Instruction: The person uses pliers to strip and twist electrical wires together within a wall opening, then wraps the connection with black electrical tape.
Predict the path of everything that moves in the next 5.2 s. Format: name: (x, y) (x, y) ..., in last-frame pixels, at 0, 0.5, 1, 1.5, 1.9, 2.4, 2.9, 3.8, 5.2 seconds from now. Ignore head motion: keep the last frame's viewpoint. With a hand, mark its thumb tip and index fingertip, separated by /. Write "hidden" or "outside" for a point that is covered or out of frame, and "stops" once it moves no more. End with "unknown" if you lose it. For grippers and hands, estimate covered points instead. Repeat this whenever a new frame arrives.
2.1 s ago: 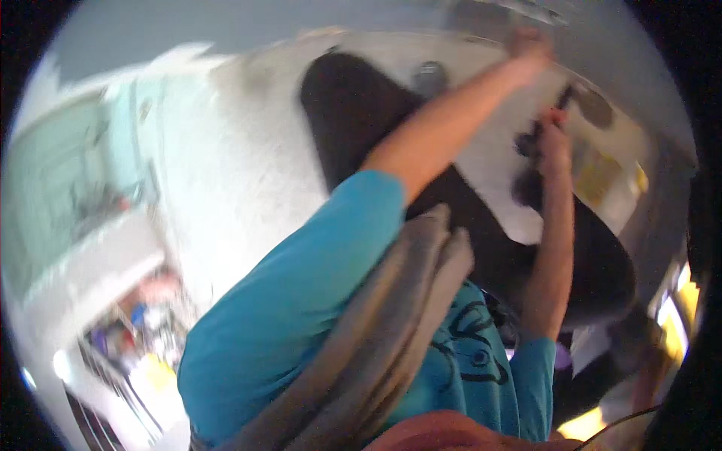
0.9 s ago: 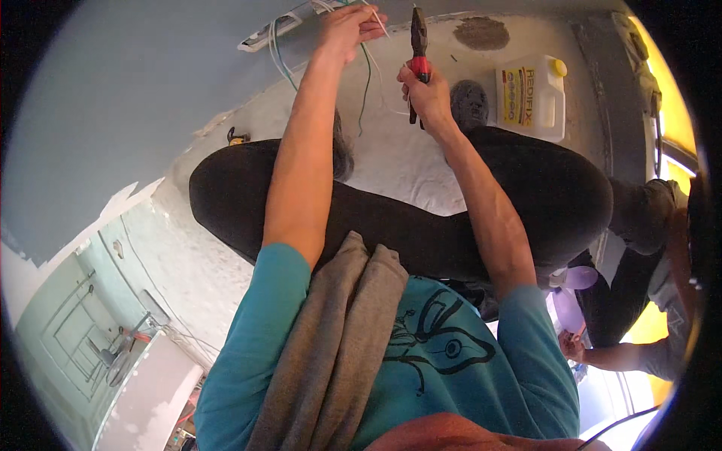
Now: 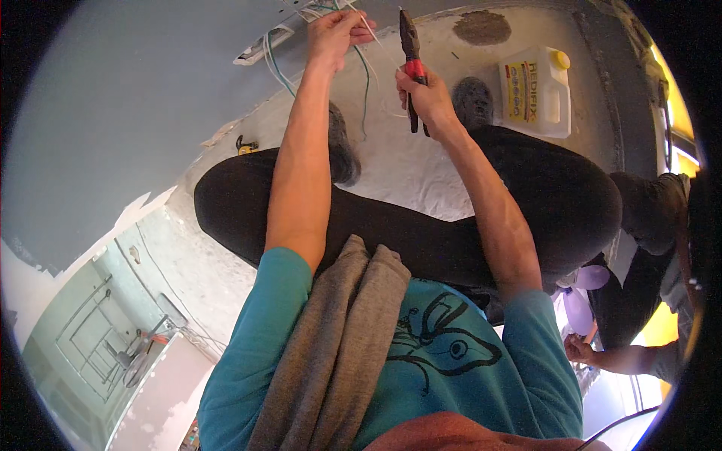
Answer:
red and black pliers: (414, 69) (412, 69) (414, 66) (407, 72) (404, 80) (411, 97) (421, 92) (438, 99) (392, 109)
long white wire: (385, 54) (385, 56) (384, 53) (379, 54) (359, 66) (355, 69) (364, 88) stops
short white wire: hidden hidden hidden hidden hidden hidden hidden (327, 24) (343, 44)
left hand: (358, 12)/(366, 16) (354, 13)/(362, 17) (359, 16)/(360, 21) (357, 21)/(362, 19) (368, 30)/(371, 28) (375, 38)/(376, 40) (367, 56)/(371, 69) (336, 31)/(336, 34) (326, 28)/(326, 21)
right hand: (398, 74)/(400, 77) (395, 75)/(396, 80) (399, 75)/(398, 81) (395, 79)/(396, 84) (400, 88)/(401, 88) (412, 111)/(417, 108) (423, 102)/(434, 103) (437, 111)/(446, 108) (406, 140)/(408, 135)

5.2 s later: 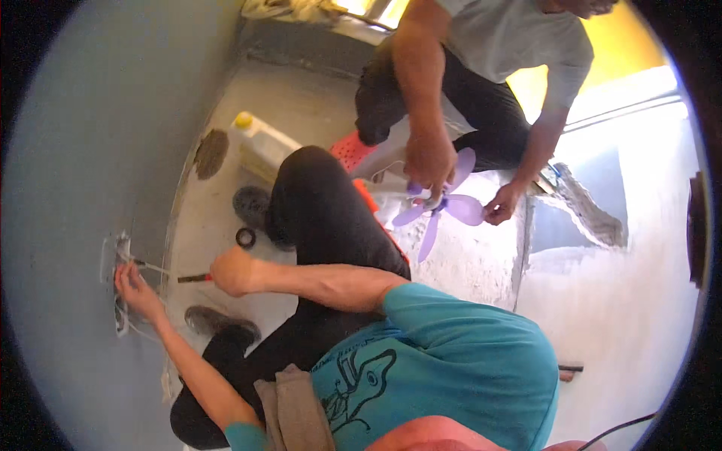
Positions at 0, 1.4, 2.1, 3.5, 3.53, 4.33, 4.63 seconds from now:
red and black pliers: (206, 276) (177, 244) (185, 248) (171, 246) stops
short white wire: (150, 267) (135, 237) (143, 240) (140, 247) stops
left hand: (133, 268)/(130, 262) (137, 243)/(134, 241) (142, 244)/(139, 241) stops
right hand: (232, 283)/(231, 278) (179, 255)/(180, 250) (183, 258)/(188, 257) (173, 254)/(165, 241) stops

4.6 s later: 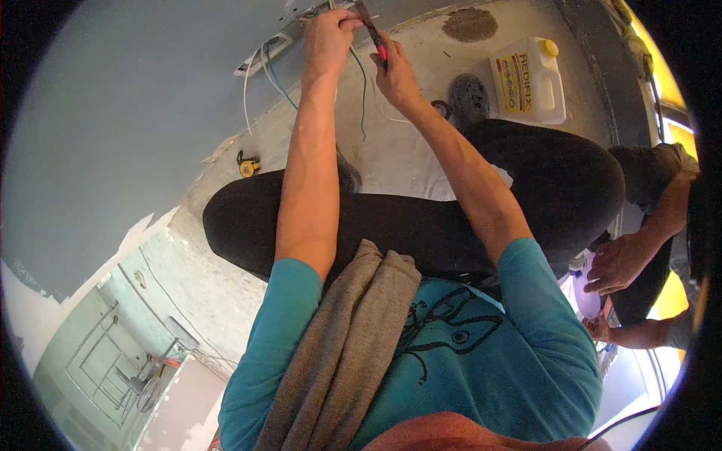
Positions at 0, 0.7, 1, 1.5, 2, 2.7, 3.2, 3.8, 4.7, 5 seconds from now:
red and black pliers: (380, 48) (380, 54) (380, 53) (378, 54) (378, 56) (385, 59) (380, 33) (389, 61) (385, 56) (379, 48)
left hand: (359, 21)/(360, 17) (362, 23)/(356, 18) (361, 22)/(356, 17) (360, 21)/(355, 18) (359, 23)/(356, 19) (363, 32)/(361, 28) (360, 18)/(358, 15) (362, 33)/(362, 31) (368, 27)/(365, 23) (377, 39)/(365, 25)
right hand: (377, 55)/(381, 33) (378, 60)/(380, 50) (377, 59)/(380, 49) (377, 61)/(378, 49) (377, 61)/(378, 55) (372, 70)/(379, 76) (373, 34)/(375, 20) (380, 69)/(381, 78) (384, 62)/(386, 58) (380, 55)/(384, 51)

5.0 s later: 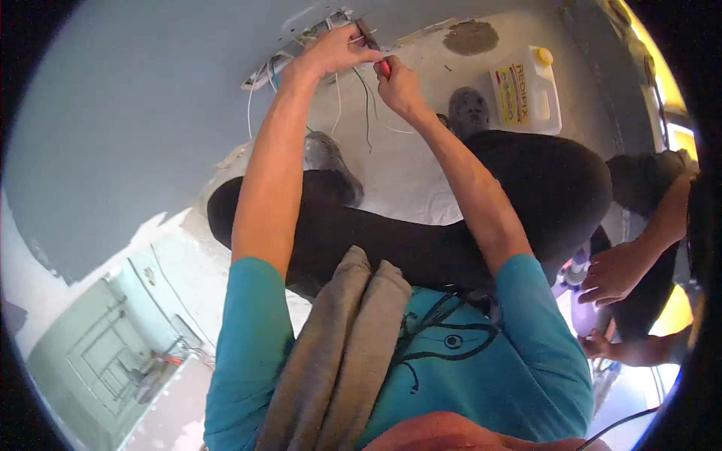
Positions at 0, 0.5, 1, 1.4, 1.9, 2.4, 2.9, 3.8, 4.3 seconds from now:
red and black pliers: (381, 63) (381, 70) (376, 71) (376, 70) (372, 71) (369, 70) (432, 76) (404, 121) (393, 127)
short white wire: (355, 39) (364, 40) (358, 42) (362, 40) (360, 41) (363, 42) (345, 40) (337, 49) (337, 65)
left hand: (377, 55)/(367, 41) (385, 55)/(364, 53) (377, 55)/(353, 55) (368, 52)/(352, 55) (365, 51)/(354, 55) (365, 48)/(348, 55) (378, 63)/(352, 60) (346, 63)/(333, 61) (337, 65)/(338, 62)
right hand: (382, 70)/(386, 66) (374, 74)/(377, 76) (370, 72)/(372, 77) (367, 72)/(367, 77) (363, 72)/(362, 77) (359, 67)/(357, 76) (426, 68)/(421, 73) (393, 129)/(395, 138) (391, 135)/(383, 135)

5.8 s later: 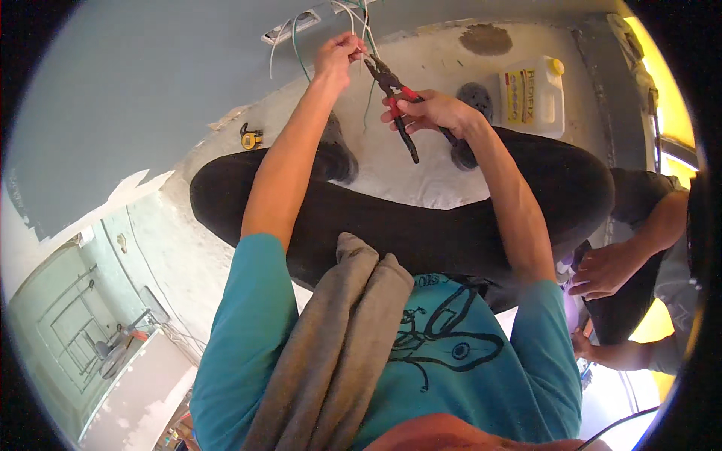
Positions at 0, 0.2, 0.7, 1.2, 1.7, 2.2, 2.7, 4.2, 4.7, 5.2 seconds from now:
red and black pliers: (402, 97) (397, 93) (403, 89) (414, 90) (424, 99) (417, 125) (416, 131) stops
long white wire: (381, 72) (381, 72) (381, 72) (381, 72) (381, 72) (381, 72) (381, 76) (388, 55) (400, 53) (384, 59)
short white wire: (360, 45) (358, 45) (357, 41) (360, 37) (360, 20) (351, 14) (354, 17) (366, 8) stops
left hand: (356, 37)/(358, 37) (355, 37)/(359, 38) (356, 38)/(356, 36) (360, 34)/(359, 33) (363, 25)/(361, 19) (351, 12)/(346, 12) (353, 9)/(350, 11) (367, 9)/(354, 10) (381, 13)/(369, 13) (379, 14)/(377, 11)
right hand: (399, 102)/(389, 105) (396, 99)/(384, 104) (399, 97)/(403, 94) (410, 99)/(413, 97) (422, 112)/(432, 105) (419, 136)/(423, 122) (368, 28)/(378, 27) (382, 7)/(382, 9) (384, 8)/(383, 9) outside

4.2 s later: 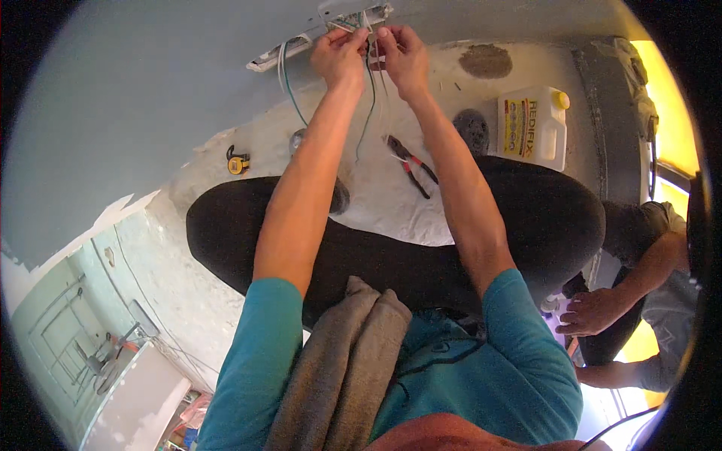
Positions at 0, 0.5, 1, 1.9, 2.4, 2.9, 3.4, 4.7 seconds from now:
long white wire: (386, 90) (399, 89) (380, 94) (381, 95) (383, 96) (381, 89) (381, 94) (396, 80)
left hand: (365, 33)/(349, 33) (380, 38)/(366, 37) (378, 39)/(376, 34) (369, 26)/(376, 33) (372, 25)/(378, 32) (380, 24)/(383, 27) (373, 38)/(375, 35) (363, 34)/(369, 30)
right hand: (382, 32)/(381, 34) (384, 32)/(382, 33) (383, 24)/(386, 21) (408, 35)/(386, 45) (384, 28)/(395, 29) (385, 22)/(389, 21) (381, 28)/(382, 25) (383, 33)/(379, 33)

